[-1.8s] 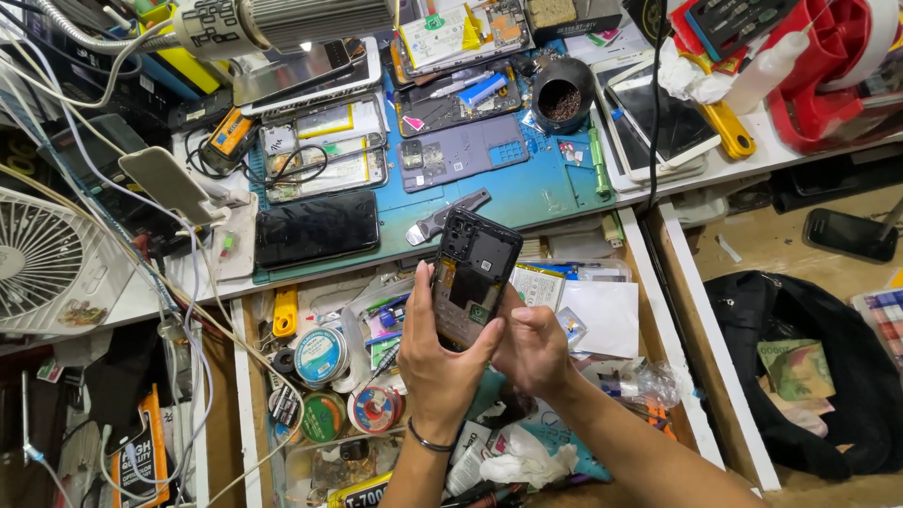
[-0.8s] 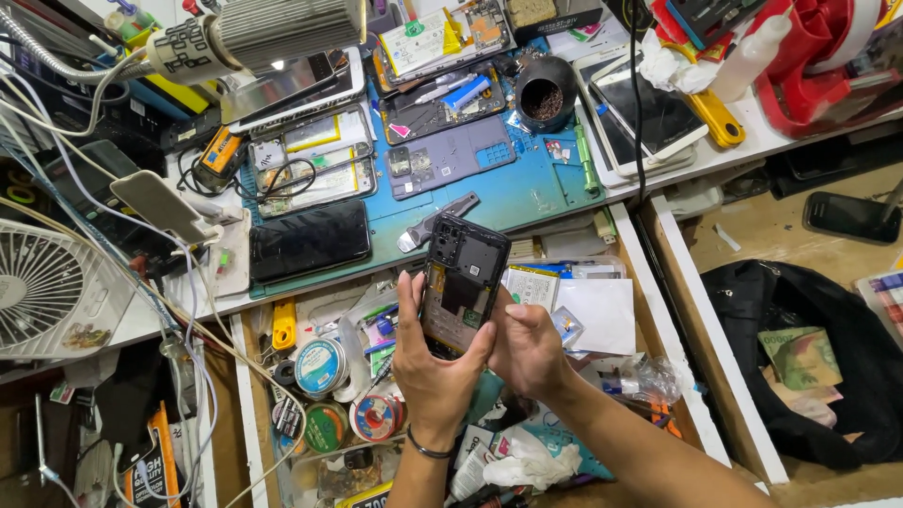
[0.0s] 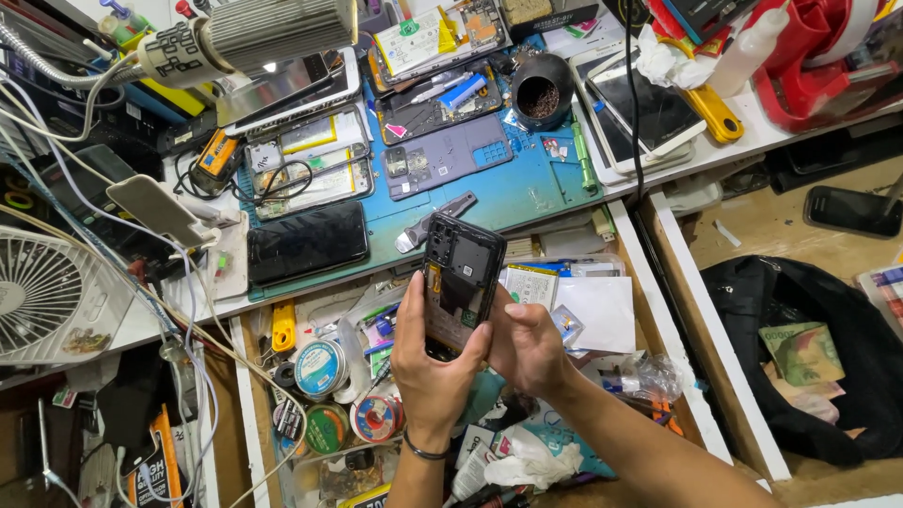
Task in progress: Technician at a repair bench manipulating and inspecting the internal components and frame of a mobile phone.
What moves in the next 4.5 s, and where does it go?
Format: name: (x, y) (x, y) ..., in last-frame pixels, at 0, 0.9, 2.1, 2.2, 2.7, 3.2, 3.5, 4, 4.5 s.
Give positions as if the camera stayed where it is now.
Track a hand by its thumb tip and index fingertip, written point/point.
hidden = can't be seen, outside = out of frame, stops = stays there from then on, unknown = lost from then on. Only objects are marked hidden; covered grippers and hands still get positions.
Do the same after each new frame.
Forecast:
left hand: (482, 325)/(415, 275) (475, 326)/(402, 275) (487, 326)/(401, 276) (478, 326)/(398, 274) (476, 327)/(397, 276) (490, 326)/(400, 278) (492, 328)/(404, 278) (452, 320)/(399, 278) (470, 330)/(392, 279)
right hand: (510, 305)/(456, 272) (511, 307)/(454, 273) (510, 308)/(457, 273) (513, 308)/(458, 274) (513, 300)/(459, 269) (513, 303)/(460, 270) (496, 299)/(454, 270) (498, 281)/(458, 261) (489, 289)/(453, 279)

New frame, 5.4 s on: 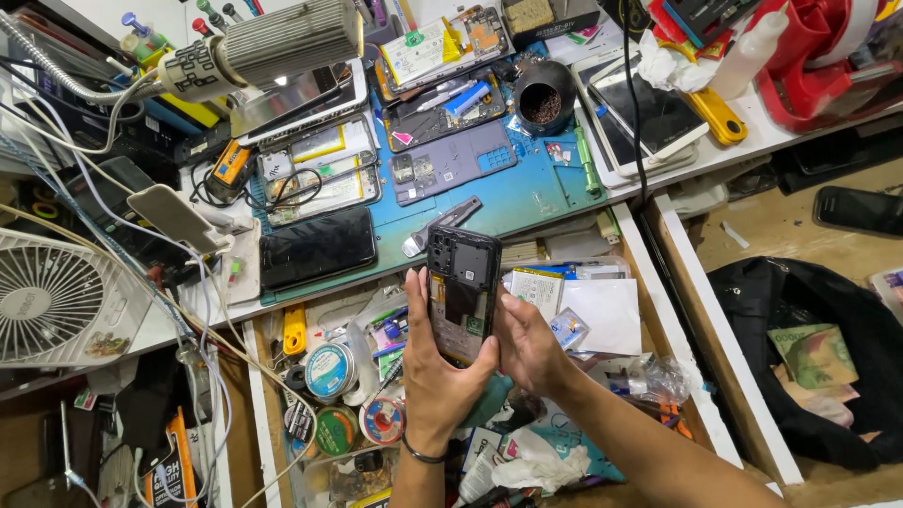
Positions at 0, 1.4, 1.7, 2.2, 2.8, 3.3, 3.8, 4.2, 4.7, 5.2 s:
opened phone body with exposed battery and circuit board: (466, 296) (465, 297) (466, 299) (466, 298) (475, 302) (474, 305) (479, 295) (481, 296) (494, 299) (494, 306)
black plastic phone midframe: (463, 296) (461, 297) (460, 299) (463, 298) (473, 302) (473, 304) (478, 293) (467, 292) (448, 291) (411, 294)
left hand: (490, 341)/(406, 274) (486, 341)/(402, 275) (481, 344)/(398, 274) (495, 340)/(407, 278) (508, 339)/(423, 282) (480, 335)/(399, 281) (508, 343)/(421, 275) (488, 341)/(400, 275) (475, 343)/(384, 279) (449, 336)/(347, 292)
right hand: (503, 296)/(453, 272) (503, 296)/(452, 276) (505, 299)/(454, 278) (488, 302)/(453, 268) (501, 282)/(473, 259) (503, 274)/(463, 263) (519, 272)/(467, 259) (535, 268)/(469, 254) (519, 264)/(494, 275) (518, 265)/(491, 278)

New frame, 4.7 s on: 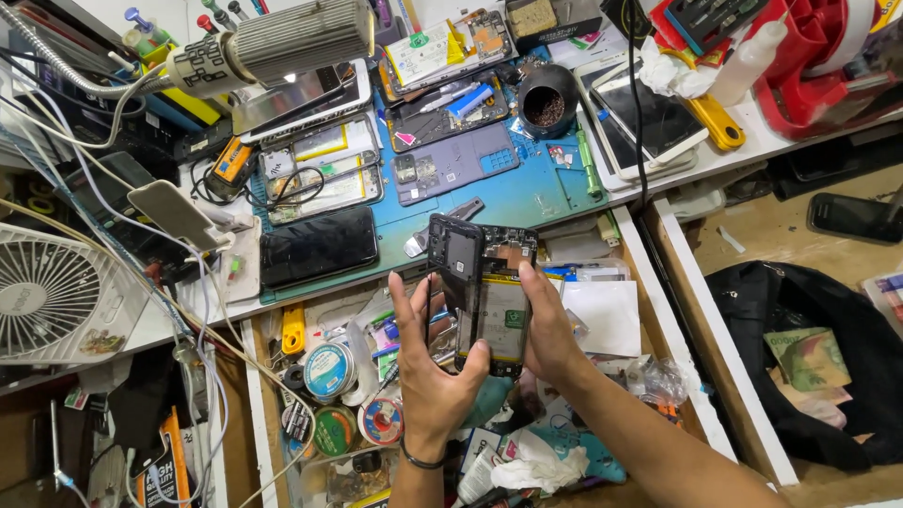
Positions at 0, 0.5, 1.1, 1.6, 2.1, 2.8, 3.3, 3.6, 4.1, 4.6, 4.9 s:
opened phone body with exposed battery and circuit board: (497, 299) (497, 306) (546, 260) (599, 231) (602, 231) (579, 242) (528, 282) (514, 299) (500, 308) (497, 317) (494, 318)
black plastic phone midframe: (453, 291) (416, 293) (364, 292) (355, 354) (404, 357) (366, 349) (324, 352) (331, 354) (338, 363) (329, 352) (326, 358)
left hand: (479, 342)/(389, 277) (453, 336)/(352, 290) (415, 336)/(297, 295) (365, 408)/(300, 319) (411, 408)/(396, 318) (364, 401)/(344, 312) (325, 404)/(300, 314) (334, 398)/(316, 315) (385, 361)/(361, 294) (349, 387)/(298, 314) (350, 381)/(290, 313)
right hand: (522, 265)/(497, 275) (522, 266)/(494, 279) (585, 224)/(550, 215) (645, 203)/(602, 192) (647, 196)/(614, 187) (620, 207)/(590, 199) (558, 234)/(530, 238) (535, 253)/(508, 269) (520, 260)/(493, 281) (513, 265)/(485, 283) (513, 270)/(486, 286)

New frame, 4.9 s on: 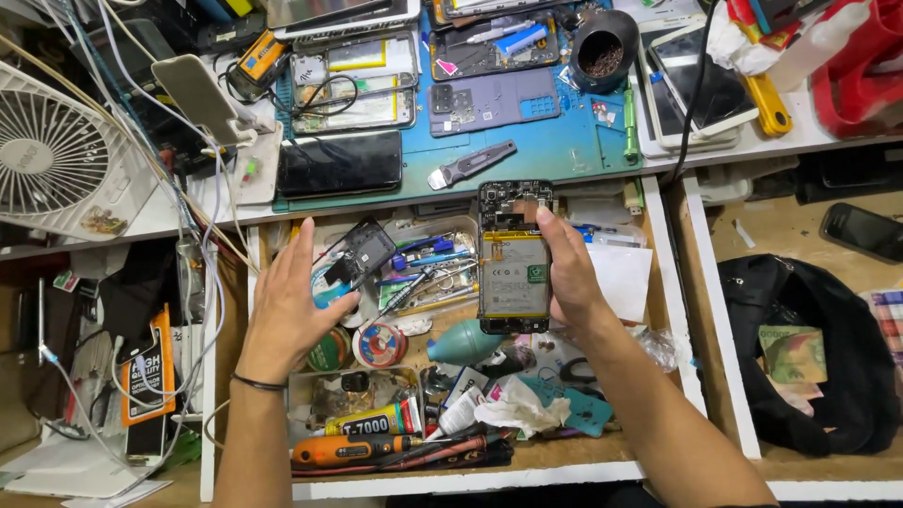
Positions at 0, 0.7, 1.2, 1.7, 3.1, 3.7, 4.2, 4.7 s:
opened phone body with exposed battery and circuit board: (515, 257) (512, 261) (502, 272) (505, 278) (515, 264) (522, 256) (530, 249) (533, 243)
left hand: (358, 297)/(309, 219) (457, 259)/(392, 190) (507, 226)/(452, 119) (505, 227)/(455, 114) (384, 302)/(356, 257) (332, 300)/(330, 278) (359, 306)/(318, 230) (350, 312)/(316, 224)
right hand: (544, 212)/(514, 224) (535, 210)/(509, 231) (513, 222)/(491, 247) (516, 223)/(493, 248) (537, 217)/(513, 227) (549, 209)/(523, 217) (562, 202)/(535, 207) (569, 203)/(545, 202)

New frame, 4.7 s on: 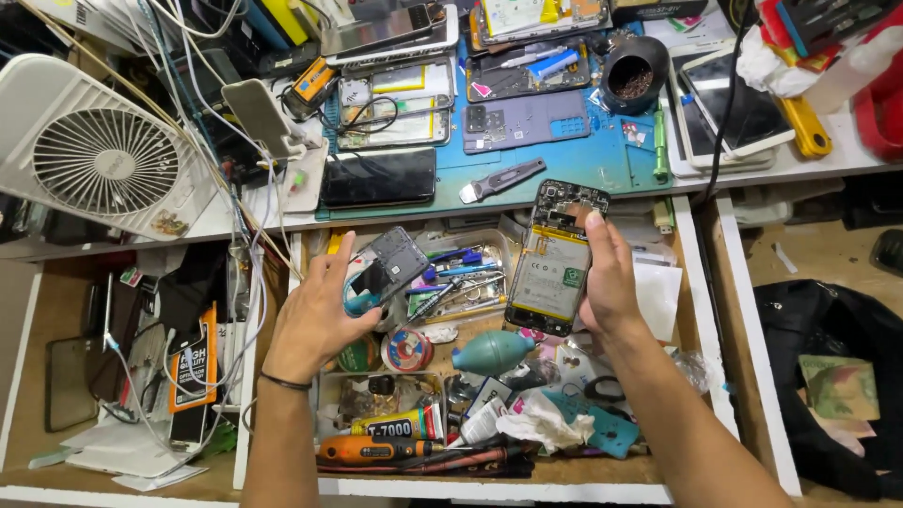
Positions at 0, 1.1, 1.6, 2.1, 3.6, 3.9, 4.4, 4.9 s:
opened phone body with exposed battery and circuit board: (557, 257) (576, 247) (558, 252) (551, 257) (529, 288) stops
black plastic phone midframe: (371, 277) (448, 259) (420, 287) stops
left hand: (379, 317)/(352, 234) (463, 291)/(407, 223) (461, 294)/(434, 248) (534, 253)/(528, 223) (564, 262)/(537, 256) stops
right hand: (593, 219)/(570, 218) (624, 221)/(602, 205) (602, 224)/(578, 212) (590, 224)/(563, 216) (554, 229)/(558, 218) stops

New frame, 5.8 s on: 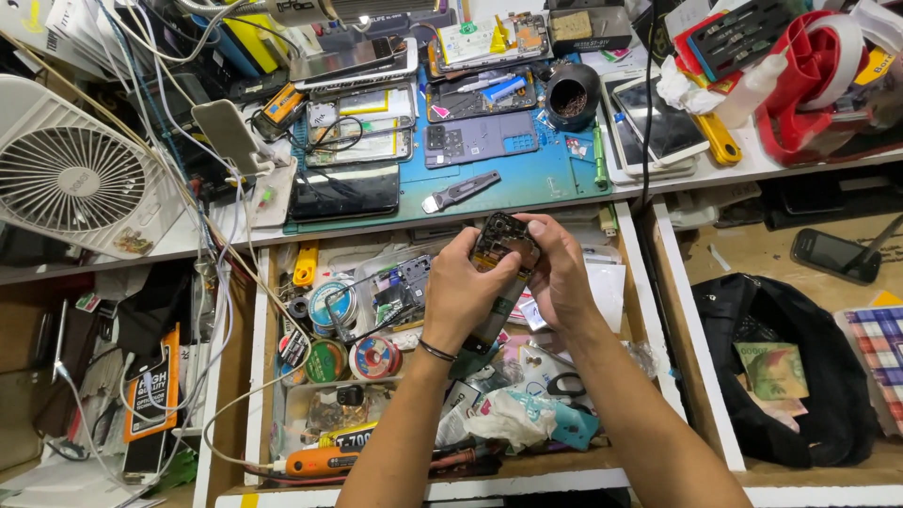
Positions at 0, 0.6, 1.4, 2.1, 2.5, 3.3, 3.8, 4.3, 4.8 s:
opened phone body with exposed battery and circuit board: (494, 285) (489, 274) (513, 241) (523, 232) (505, 246) (512, 243) (507, 244) (504, 245) (498, 246)
black plastic phone midframe: (385, 296) (385, 296) (388, 300) (367, 291) (456, 237) (510, 239) (506, 240) (503, 242) (497, 244)
left hand: (519, 258)/(497, 251) (507, 243)/(490, 244) (375, 345)/(373, 266) (340, 352)/(333, 269) (447, 313)/(408, 231) (482, 308)/(456, 220) (478, 309)/(448, 222) (477, 308)/(449, 224) (473, 311)/(440, 223)
right hand: (539, 225)/(523, 218) (512, 238)/(495, 243) (548, 216)/(523, 214) (565, 213)/(540, 208) (539, 222)/(520, 208) (563, 232)/(525, 217) (551, 247)/(525, 226) (542, 245)/(522, 226) (534, 256)/(510, 227)

